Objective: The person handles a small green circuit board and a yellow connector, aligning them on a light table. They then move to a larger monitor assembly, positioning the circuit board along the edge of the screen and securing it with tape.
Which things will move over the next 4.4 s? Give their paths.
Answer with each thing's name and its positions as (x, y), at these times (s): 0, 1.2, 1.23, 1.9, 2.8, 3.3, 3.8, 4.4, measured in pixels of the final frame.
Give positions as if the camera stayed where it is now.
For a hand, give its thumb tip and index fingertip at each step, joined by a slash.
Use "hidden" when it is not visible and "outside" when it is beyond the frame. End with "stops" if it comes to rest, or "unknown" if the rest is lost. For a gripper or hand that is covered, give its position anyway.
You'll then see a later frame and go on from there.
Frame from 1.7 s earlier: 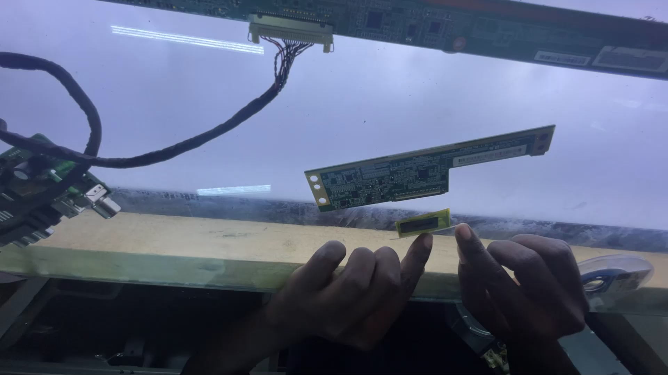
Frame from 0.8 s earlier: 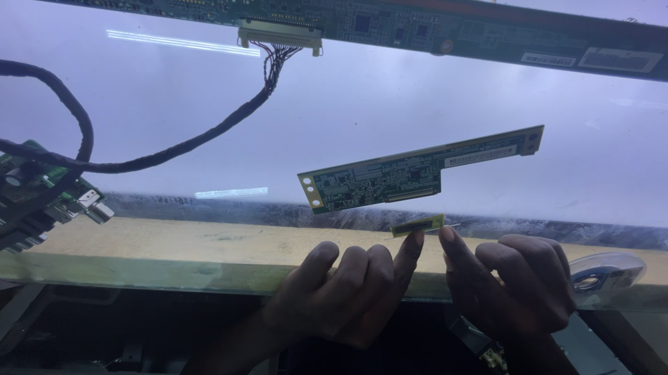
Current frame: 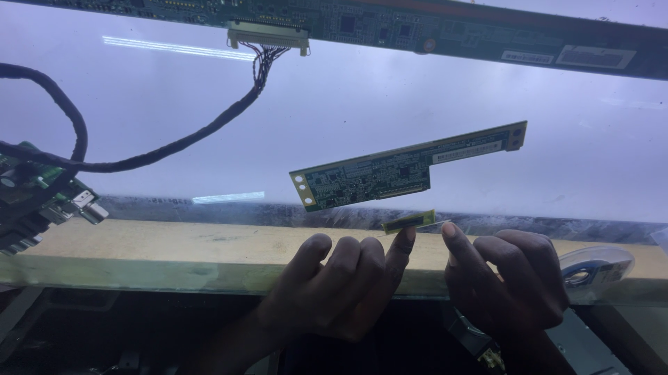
left hand: (376, 258)/(408, 227) (397, 253)/(435, 223) (398, 254)/(435, 224) (401, 245)/(432, 223) (405, 254)/(432, 230) (395, 265)/(400, 239) (384, 232)/(372, 221) (374, 227)/(374, 234)
right hand: (475, 242)/(447, 228) (471, 245)/(453, 232) (470, 245)/(452, 233) (475, 242)/(448, 230) (476, 244)/(460, 230) (476, 249)/(463, 234) stops

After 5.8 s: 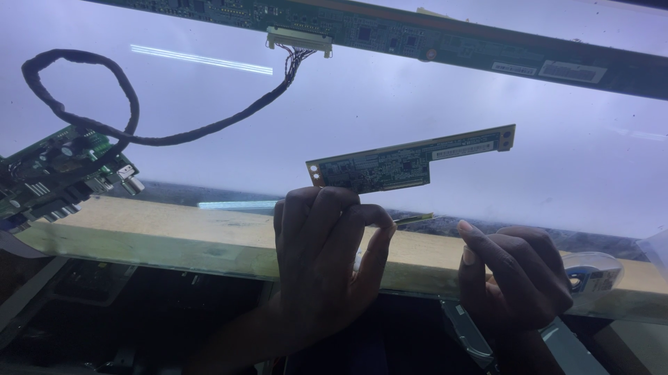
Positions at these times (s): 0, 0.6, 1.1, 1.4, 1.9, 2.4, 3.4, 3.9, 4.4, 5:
small yellow flex connector with black patch: (412, 219) (411, 220) (409, 220) (420, 239) stops
left hand: (380, 221)/(380, 227) (379, 223)/(379, 229) (377, 231)/(377, 237) (398, 282)/(402, 261) (387, 292)/(373, 272) (339, 281)/(338, 277) (328, 302)/(342, 304) unknown
right hand: (478, 238)/(462, 229) (478, 239)/(463, 229) (477, 239)/(463, 231) (487, 247)/(473, 236) (495, 252)/(481, 237) (513, 246)/(503, 245) outside outside outside outside

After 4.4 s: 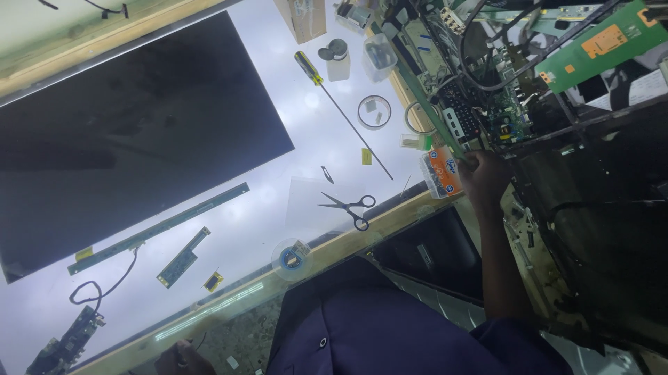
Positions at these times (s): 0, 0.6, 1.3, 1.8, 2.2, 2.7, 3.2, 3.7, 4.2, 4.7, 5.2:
small yellow flex connector with black patch: (213, 281) (213, 281) (213, 281) (207, 275) (210, 274) (207, 274) (208, 274) (206, 273) stops
long narrow green circuit board strip: (431, 112) (395, 249) (217, 313) (219, 254) (203, 254) (200, 258) (202, 258) (201, 258) stops
left hand: (177, 344)/(191, 345) (248, 324)/(255, 326) (192, 340)/(203, 338) (179, 280)/(182, 274) stops
right hand: (458, 160)/(465, 156) (390, 255)/(389, 265) (215, 326)/(221, 324) (227, 264)/(234, 261) (219, 266)/(227, 258) (216, 267)/(227, 261) stops

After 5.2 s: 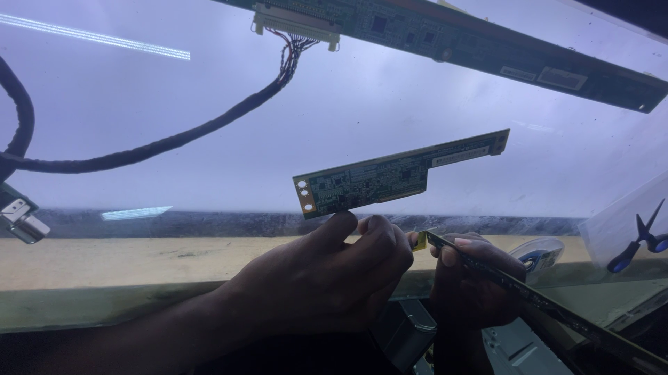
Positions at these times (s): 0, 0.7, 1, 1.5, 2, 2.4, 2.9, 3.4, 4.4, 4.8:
small yellow flex connector with black patch: (419, 241) (421, 243) (424, 245) (430, 230) (461, 216) (450, 237) (431, 239) (421, 242) (418, 232) (417, 232)
long narrow green circuit board strip: (553, 309) (574, 305) (583, 335) (591, 311) (581, 344) (581, 344) (553, 331) (552, 321) (550, 283) (548, 287)
left hand: (395, 251)/(392, 230) (400, 245)/(403, 237) (401, 256)/(420, 250) (405, 324)/(420, 314) (458, 242)/(526, 243) (447, 239)/(484, 233) (429, 259)/(473, 253) (431, 256)/(437, 263) (405, 259)/(409, 241) (403, 258)/(406, 241)
right hand: (451, 250)/(468, 251) (478, 246)/(487, 243) (484, 279)/(491, 270) (467, 289)/(466, 278) (481, 309)/(480, 303) (494, 317)/(495, 312) (455, 274)/(466, 272) (461, 267)/(472, 263) (453, 240)/(457, 238) (452, 241)/(455, 238)

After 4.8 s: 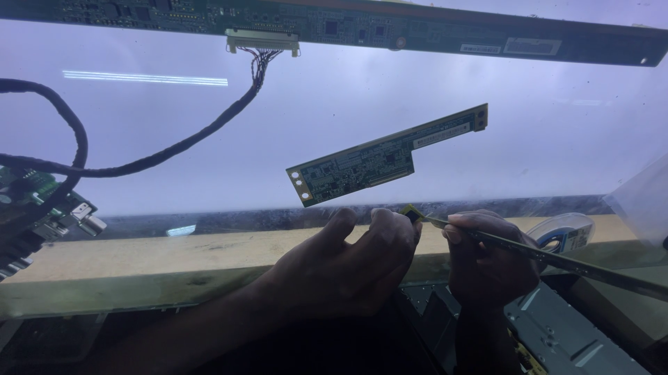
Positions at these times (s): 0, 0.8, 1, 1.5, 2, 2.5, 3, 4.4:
small yellow flex connector with black patch: (410, 213) (410, 213) (411, 213) (411, 213) (417, 218) (406, 233) (392, 237) outside
long narrow green circuit board strip: (558, 260) (557, 261) (562, 261) (569, 260) (581, 248) (570, 244) (574, 245) outside
left hand: (391, 234)/(397, 220) (393, 237)/(395, 223) (397, 231)/(397, 221) (397, 233)/(398, 219) (418, 246)/(437, 244) (409, 231)/(462, 227) (404, 227)/(451, 227) outside
right hand: (455, 221)/(460, 219) (454, 224)/(459, 220) (461, 219)/(469, 216) (473, 216)/(478, 213) (482, 218)/(485, 215) (484, 220)/(488, 217) (485, 220)/(489, 218) outside

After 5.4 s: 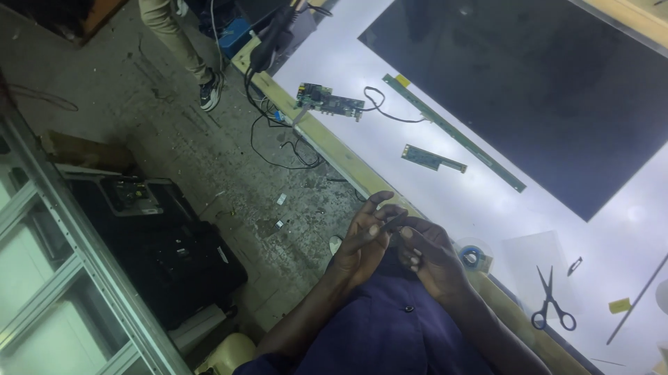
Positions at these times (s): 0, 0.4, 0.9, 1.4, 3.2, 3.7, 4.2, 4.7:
small yellow flex connector with black patch: (390, 225) (279, 221) (150, 238) (107, 235) outside hidden hidden hidden
left hand: (372, 226)/(385, 192) (252, 231)/(278, 192) (158, 279)/(157, 277) (126, 325)/(126, 320) (139, 332)/(146, 333) outside (323, 235)/(324, 238) (300, 112)/(300, 85)
right hand: (401, 230)/(391, 226) (291, 221)/(286, 223) (151, 231)/(163, 236) (105, 231)/(113, 225) outside unknown

